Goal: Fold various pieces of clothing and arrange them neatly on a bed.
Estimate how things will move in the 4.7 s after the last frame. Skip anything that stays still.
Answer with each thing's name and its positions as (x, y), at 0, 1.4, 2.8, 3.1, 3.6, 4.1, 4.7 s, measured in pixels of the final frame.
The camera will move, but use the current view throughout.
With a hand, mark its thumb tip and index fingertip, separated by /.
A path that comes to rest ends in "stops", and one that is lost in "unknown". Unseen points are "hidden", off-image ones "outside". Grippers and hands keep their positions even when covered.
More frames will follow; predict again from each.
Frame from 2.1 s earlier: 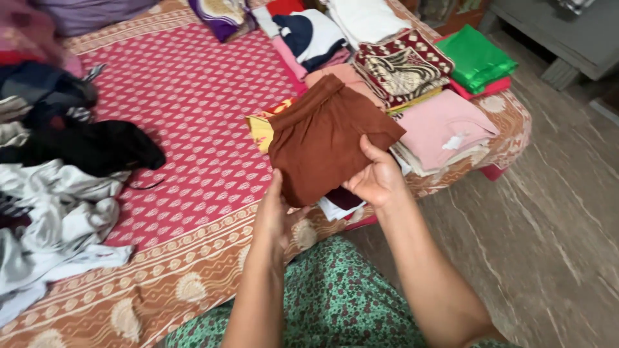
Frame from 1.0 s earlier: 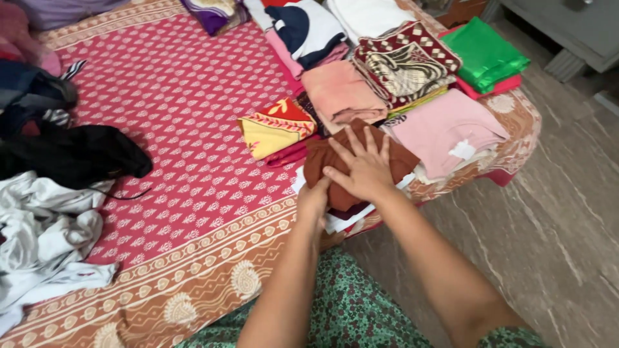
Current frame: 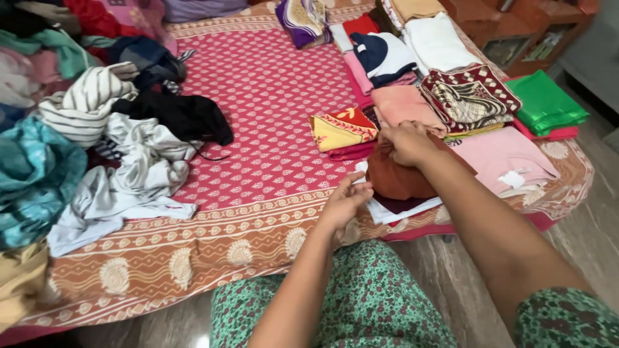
rust-brown shorts: (411, 169) (340, 204) (328, 223) (322, 190) (289, 212) (293, 219) (291, 221)
left hand: (367, 191)/(361, 174) (222, 178)/(230, 175) (295, 216)/(317, 212) (269, 217)/(257, 215) (235, 263)/(223, 236) (251, 276)/(239, 250) (243, 283)/(237, 276)
right hand: (394, 155)/(381, 143) (367, 148)/(368, 136) (334, 248)/(316, 232) (320, 202)/(313, 191) (343, 197)/(355, 196) (375, 221)/(362, 207) (364, 239)/(354, 234)

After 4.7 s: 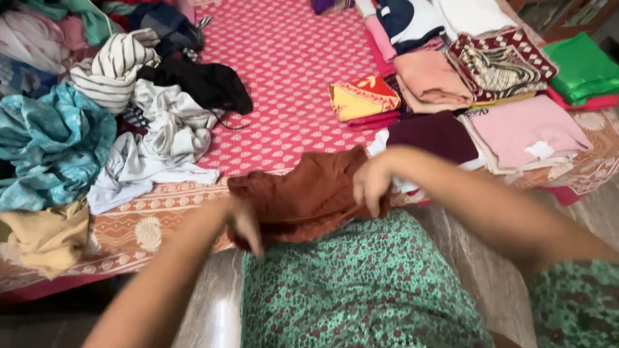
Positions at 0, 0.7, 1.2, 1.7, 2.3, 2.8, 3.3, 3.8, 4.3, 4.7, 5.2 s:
rust-brown shorts: (305, 196) (275, 69) (284, 161) (269, 173) (258, 176) (300, 184) (319, 184) (316, 191) (329, 146) (274, 150) (282, 190)
left hand: (257, 254)/(251, 248) (228, 159)/(222, 123) (254, 210)/(240, 212) (253, 223)/(240, 226) (247, 217)/(249, 220) (263, 169)/(258, 164) (278, 158)/(270, 154) (269, 218)/(259, 223) (258, 158)/(258, 146) (242, 198)/(220, 177) (224, 181)/(218, 181)
right hand: (378, 216)/(368, 211) (363, 117)/(363, 94) (357, 185)/(368, 175) (302, 157)/(312, 139) (267, 231)/(249, 215) (349, 210)/(326, 209) (388, 197)/(367, 191) (390, 216)/(370, 208) (393, 147)/(380, 118) (369, 151)/(346, 133) (316, 178)/(321, 162)

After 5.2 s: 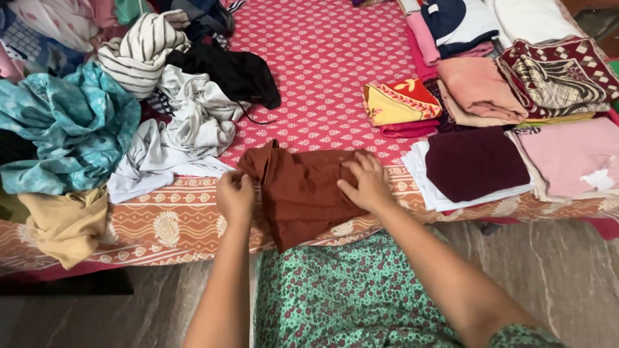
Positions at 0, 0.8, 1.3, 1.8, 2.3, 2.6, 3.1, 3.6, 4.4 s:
rust-brown shorts: (305, 191) (318, 184) (317, 179) (322, 173) (324, 176) (316, 183) (317, 190) (314, 195) (291, 188)
left hand: (246, 176)/(240, 175) (256, 161)/(251, 152) (288, 175)/(271, 162) (291, 176)/(279, 166) (258, 156)/(285, 165) (276, 171)/(275, 176) (315, 177)/(302, 157) (283, 179)/(264, 159) (271, 179)/(263, 177)
right hand: (341, 182)/(348, 166) (284, 190)/(294, 180) (320, 151)/(317, 135) (335, 119)/(329, 109) (284, 197)/(268, 184) (284, 217)/(282, 211) (321, 178)/(320, 156) (354, 171)/(375, 153) (275, 215)/(275, 191)

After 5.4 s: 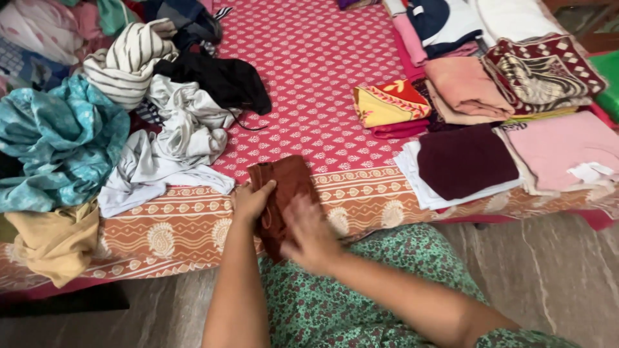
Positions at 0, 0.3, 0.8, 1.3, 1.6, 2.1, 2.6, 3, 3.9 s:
rust-brown shorts: (285, 201) (292, 203) (406, 210) (480, 153) (468, 151) (468, 153) (469, 171) stops
white camisole: (191, 133) (191, 133) (191, 133) (191, 133) (191, 133) (191, 133) (191, 133) (191, 133) (260, 178)
left hand: (272, 184)/(262, 183) (271, 179)/(273, 181) (365, 169)/(366, 169) (411, 162)/(396, 154) (414, 151)/(396, 149) (403, 148)/(396, 151) (389, 161)/(380, 159) (236, 166)/(207, 150) (359, 262)/(366, 244)
right hand: (283, 243)/(290, 206) (321, 232)/(321, 227) (402, 196)/(382, 181) (460, 162)/(446, 155) (447, 162)/(431, 157) (467, 157)/(479, 162) (402, 161)/(446, 131) (413, 166)/(458, 129) (302, 168)/(292, 178)

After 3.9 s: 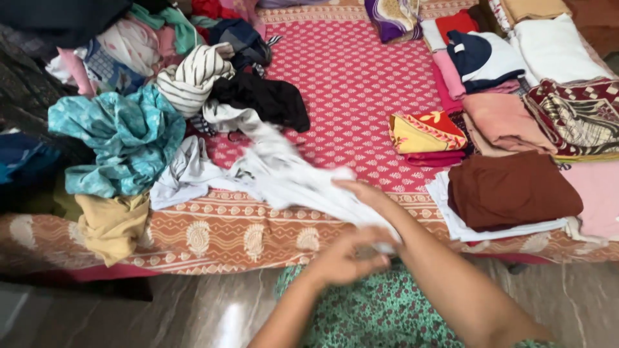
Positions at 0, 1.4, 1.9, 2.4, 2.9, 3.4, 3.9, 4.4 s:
white camisole: (300, 184) (324, 199) (342, 183) (348, 158) (338, 120) (349, 175) (351, 196) (356, 215)
left hand: (388, 264)/(395, 249) (278, 206)/(279, 191) (241, 155)/(237, 150) (225, 99)/(226, 80) (210, 93)/(207, 64) (184, 151)/(179, 138) (308, 138)/(302, 144) (342, 150)/(343, 165)
right hand: (339, 179)/(328, 188) (362, 144)/(352, 145) (454, 123)/(449, 100) (492, 68)/(487, 40) (507, 58)/(508, 27) (567, 101)/(578, 89) (381, 125)/(381, 124) (357, 153)/(360, 152)

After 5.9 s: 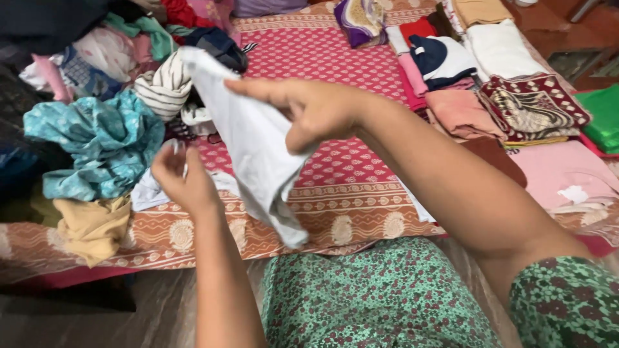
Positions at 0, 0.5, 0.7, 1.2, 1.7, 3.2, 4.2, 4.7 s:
white camisole: (253, 150) (351, 197) (344, 200) (320, 198) (317, 203) (314, 199) (389, 130) (391, 130)
left hand: (194, 150)/(173, 150) (259, 202)/(250, 203) (276, 199)/(264, 201) (275, 181)/(285, 199) (303, 199)/(284, 204) (295, 192)/(283, 199) (291, 182)/(282, 187) (294, 182)/(286, 185)
right hand: (305, 146)/(231, 86) (424, 201)/(404, 160) (408, 199)/(392, 159) (295, 224)/(285, 186) (308, 205)/(316, 180) (330, 191)/(341, 174) (396, 121)/(391, 110) (358, 138)/(374, 127)

